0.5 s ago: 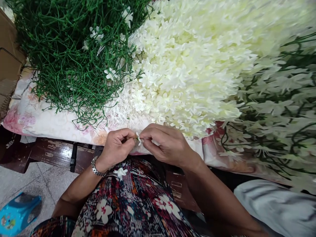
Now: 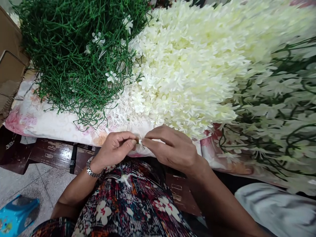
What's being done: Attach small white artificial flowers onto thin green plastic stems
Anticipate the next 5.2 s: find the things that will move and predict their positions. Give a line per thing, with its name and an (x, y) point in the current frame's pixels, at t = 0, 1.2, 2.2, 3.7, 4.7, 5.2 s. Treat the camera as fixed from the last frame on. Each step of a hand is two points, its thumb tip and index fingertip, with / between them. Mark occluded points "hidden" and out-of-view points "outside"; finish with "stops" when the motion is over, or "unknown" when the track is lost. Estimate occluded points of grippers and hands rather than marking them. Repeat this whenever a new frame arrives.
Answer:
thin green stem with small white flowers: (137, 142) (137, 144) (136, 145) (135, 146) (133, 143) (133, 151)
left hand: (136, 143)/(140, 147) (134, 142)/(137, 148) (133, 143)/(135, 145) (133, 142)/(133, 146) (129, 138)/(131, 141) (122, 133)/(120, 135)
right hand: (149, 145)/(142, 145) (145, 143)/(141, 143) (147, 147)/(145, 142) (142, 145)/(138, 144) (146, 143)/(143, 141) (157, 149)/(152, 141)

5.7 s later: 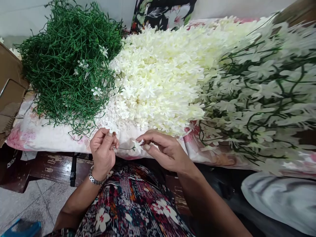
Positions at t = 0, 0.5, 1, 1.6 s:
thin green stem with small white flowers: (123, 148) (135, 147) (128, 144) (132, 145)
left hand: (113, 133)/(110, 135) (128, 143)/(123, 136) (134, 148)/(135, 144) (132, 147)/(133, 145)
right hand: (146, 146)/(138, 142) (151, 143)/(145, 142) (149, 146)/(142, 144) (144, 140)/(140, 142)

